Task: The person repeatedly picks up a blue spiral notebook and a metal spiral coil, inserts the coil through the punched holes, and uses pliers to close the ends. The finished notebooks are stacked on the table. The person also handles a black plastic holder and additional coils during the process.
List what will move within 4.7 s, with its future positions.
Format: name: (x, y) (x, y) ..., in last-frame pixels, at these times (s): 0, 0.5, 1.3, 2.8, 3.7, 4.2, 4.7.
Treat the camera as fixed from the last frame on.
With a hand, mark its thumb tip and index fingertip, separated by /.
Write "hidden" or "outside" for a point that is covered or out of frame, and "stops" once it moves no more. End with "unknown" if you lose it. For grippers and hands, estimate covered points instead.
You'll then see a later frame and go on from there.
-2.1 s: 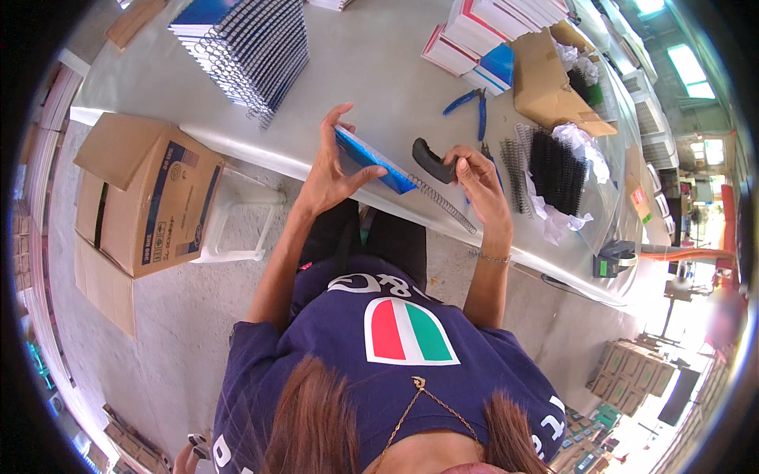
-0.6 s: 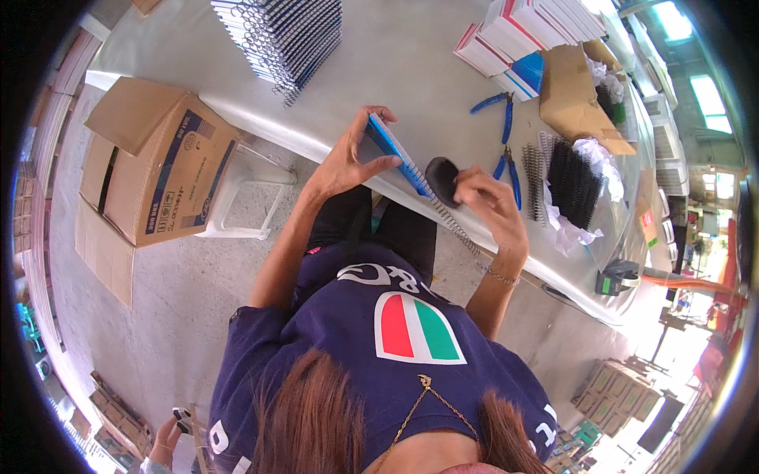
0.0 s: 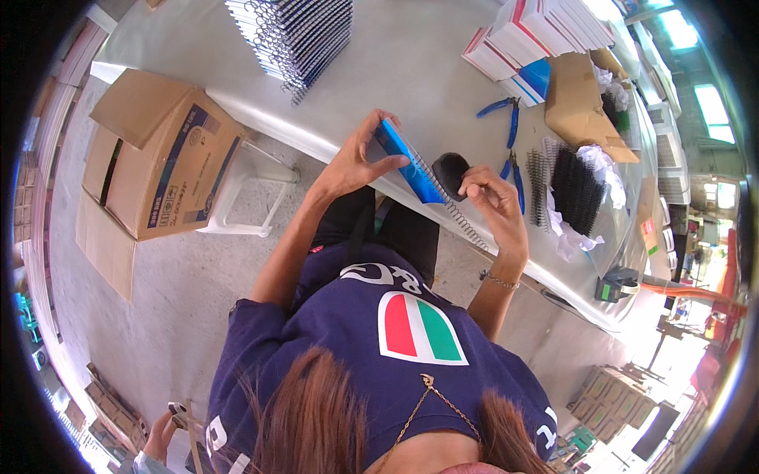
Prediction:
blue notebook: (409, 161) (412, 168) (415, 172) (427, 156) (427, 157) (428, 152) (391, 97)
black spiral coil: (441, 193) (435, 194) (430, 186) (443, 150) (439, 146) (434, 135) (405, 58)
black plastic holder: (451, 175) (449, 184) (439, 169) (449, 130) stops
blue-handled pliers: (512, 177) (512, 177) (512, 177) (470, 195) (391, 187) (405, 205) (512, 157)
left hand: (406, 163)/(399, 129) (403, 165)/(402, 134) (406, 168)/(409, 140) (400, 147)/(394, 135) (380, 150)/(390, 138) (381, 153)/(385, 136) (330, 94)/(321, 73)
right hand: (464, 188)/(463, 194) (463, 194)/(457, 194) (453, 177)/(448, 184) (440, 201)/(480, 171) (375, 205)/(400, 164) (422, 190)/(391, 171) (496, 163)/(511, 144)

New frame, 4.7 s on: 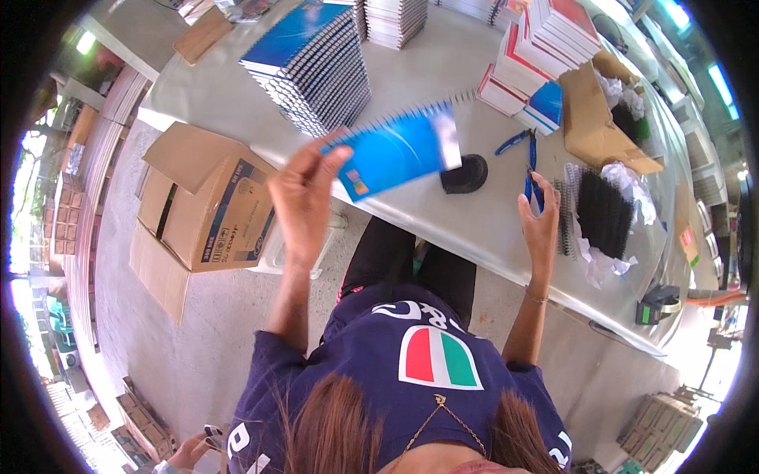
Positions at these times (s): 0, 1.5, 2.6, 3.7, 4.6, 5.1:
blue notebook: (394, 152) (293, 33) stops
blue notebook: (547, 102) (547, 102) (557, 107) (423, 188) (422, 199) (423, 197)
black spiral coil: (401, 115) (315, 36) stops
left hand: (347, 153)/(339, 134) (254, 40)/(249, 52) (331, 183)/(328, 181) (407, 187)/(411, 179) (420, 204)/(423, 189) (453, 222)/(432, 197)
right hand: (519, 198)/(532, 176) (519, 195)/(532, 177) (560, 118)/(571, 125) (606, 240)/(609, 238) (578, 220)/(587, 217) (595, 215)/(598, 214)

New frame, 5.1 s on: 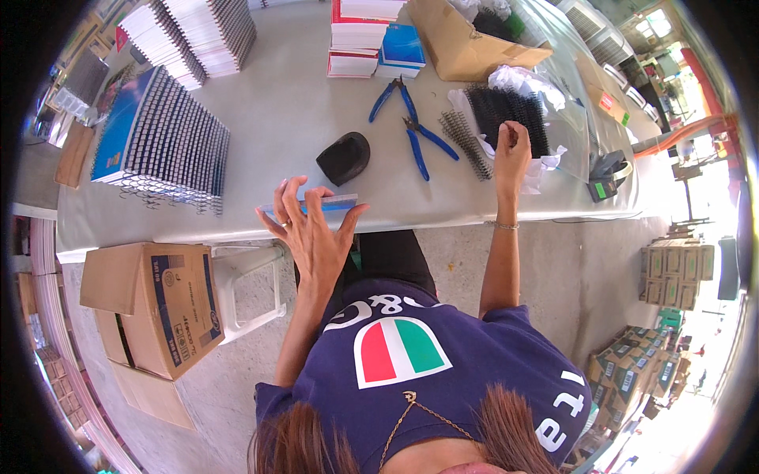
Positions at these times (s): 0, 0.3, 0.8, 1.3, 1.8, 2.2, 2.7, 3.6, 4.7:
black spiral coil: hidden (492, 139) (394, 188) (398, 190) (393, 188) (388, 185) (379, 197) (373, 215) (371, 220)
black plastic holder: (344, 158) (344, 158) (344, 158) (344, 158) (344, 158) (344, 158) (344, 158) (365, 199) (367, 201)
left hand: (360, 208)/(327, 197) (363, 203)/(329, 196) (359, 203)/(333, 196) (359, 203)/(333, 192) (361, 200)/(330, 188) (348, 200)/(329, 187) (326, 206)/(289, 190) (332, 213)/(267, 171) (334, 212)/(299, 173)
right hand: (501, 127)/(504, 124) (501, 130)/(495, 121) (380, 193)/(381, 182) (379, 193)/(373, 187) (367, 193)/(374, 187) (363, 194)/(366, 184) (365, 192)/(361, 187) (385, 204)/(396, 202) (386, 209)/(395, 205)

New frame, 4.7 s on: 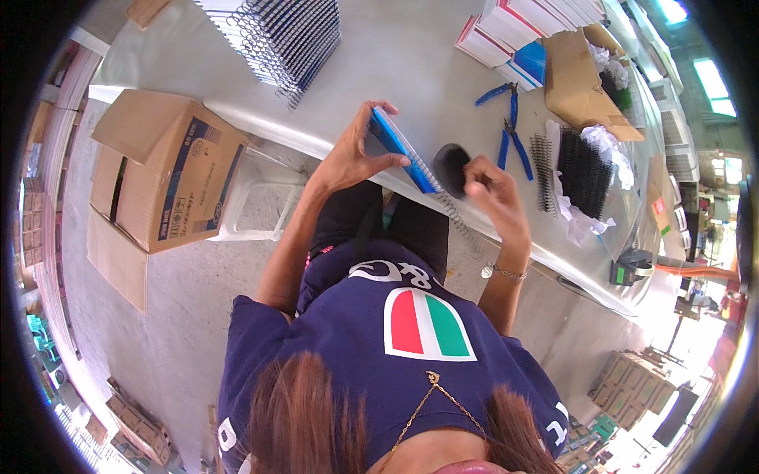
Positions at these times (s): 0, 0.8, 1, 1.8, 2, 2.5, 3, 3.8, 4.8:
blue notebook: (403, 152) (413, 160) (414, 161) (414, 162) (416, 162) (427, 143) (421, 146) (420, 146) outside
black spiral coil: (436, 190) (437, 183) (434, 178) (429, 176) (428, 176) (438, 136) (438, 141) (427, 132) outside
black plastic holder: (452, 169) (448, 168) (449, 168) (439, 161) (438, 157) (445, 120) stops
blue-handled pliers: (511, 145) (511, 145) (511, 145) (511, 145) (511, 145) (508, 143) (432, 164) (421, 193) (496, 142)
left hand: (406, 165)/(391, 112) (411, 165)/(402, 127) (411, 160)/(400, 128) (409, 165)/(404, 133) (410, 163)/(403, 133) (409, 140)/(396, 127) (399, 140)/(403, 126) (386, 145)/(394, 126) outside
right hand: (464, 186)/(469, 187) (464, 174)/(466, 186) (486, 179)/(470, 188) (453, 168)/(453, 177) (452, 164)/(453, 171) (493, 155)/(522, 139) (417, 187)/(447, 150) (424, 189)/(410, 177) (485, 150)/(499, 133)

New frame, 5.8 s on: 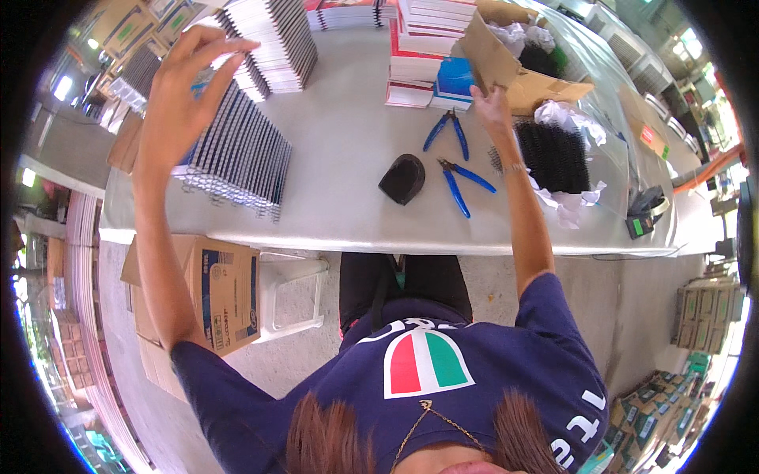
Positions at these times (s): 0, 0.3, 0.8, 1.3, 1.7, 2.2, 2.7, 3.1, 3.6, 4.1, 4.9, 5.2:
blue notebook: (455, 76) (455, 76) (464, 79) (435, 204) (365, 211) (357, 217) (358, 212) (366, 215) (365, 212) (359, 211) stops
black spiral coil: hidden hidden hidden hidden hidden (528, 195) (490, 199) (449, 215) (437, 208) (429, 207) (419, 209) (411, 212)
black plastic holder: (402, 179) (402, 179) (417, 139) (412, 145) stops
left hand: (236, 61)/(250, 45) (352, 202)/(367, 188) (425, 189)/(424, 157) (414, 199)/(430, 186) (362, 217)/(372, 201) (395, 220)/(372, 207) (387, 207)/(366, 204) (398, 213)/(383, 204) (402, 213)/(388, 206) (387, 209)/(373, 198) (364, 202)/(340, 184) (361, 210)/(335, 199)
right hand: (470, 86)/(484, 87) (456, 88)/(462, 98) (485, 90)/(492, 90) (469, 199)/(463, 188) (520, 203)/(526, 198) (522, 181)/(525, 176) (498, 174)/(485, 169) (435, 208)/(431, 198) (418, 208)/(417, 198) (402, 212)/(400, 204) (384, 213)/(389, 212) (418, 167)/(417, 149)

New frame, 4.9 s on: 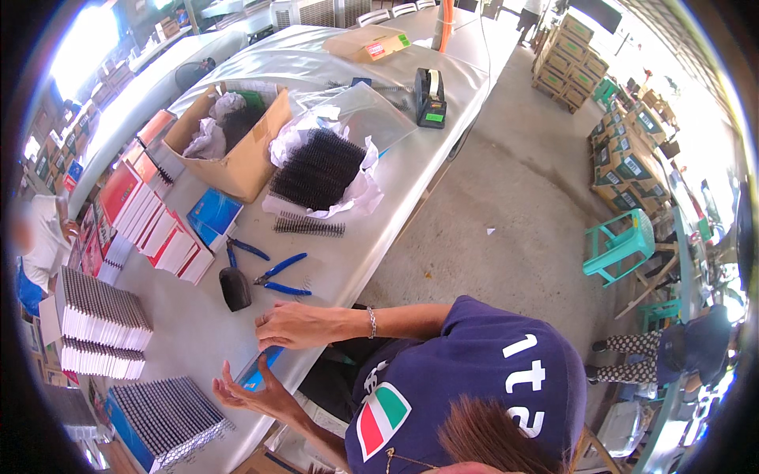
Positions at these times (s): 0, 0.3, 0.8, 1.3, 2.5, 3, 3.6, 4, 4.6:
blue notebook: (260, 367) (263, 366) (247, 383) (252, 384) (269, 361) (277, 358) stops
black spiral coil: (285, 322) (288, 324) (293, 346) (297, 349) (311, 337) (305, 332) (307, 333) (298, 342) (294, 342)
black plastic holder: (235, 288) (236, 288) (233, 292) (236, 288) (283, 343) (282, 339) (286, 338) (271, 347) (267, 350)
left hand: (254, 357)/(229, 366) (263, 360)/(241, 373) (254, 381)/(231, 389) (258, 387)/(235, 393) (285, 356)/(218, 364) (278, 361)/(239, 359) (276, 360)/(255, 357) stops
right hand: (269, 352)/(272, 346) (256, 295)/(242, 285) (254, 301)/(247, 298) (254, 297)/(240, 298) (304, 329)/(307, 320) (299, 325)/(302, 316) (302, 322)/(304, 314) (307, 341)/(302, 330) (297, 341)/(296, 330)

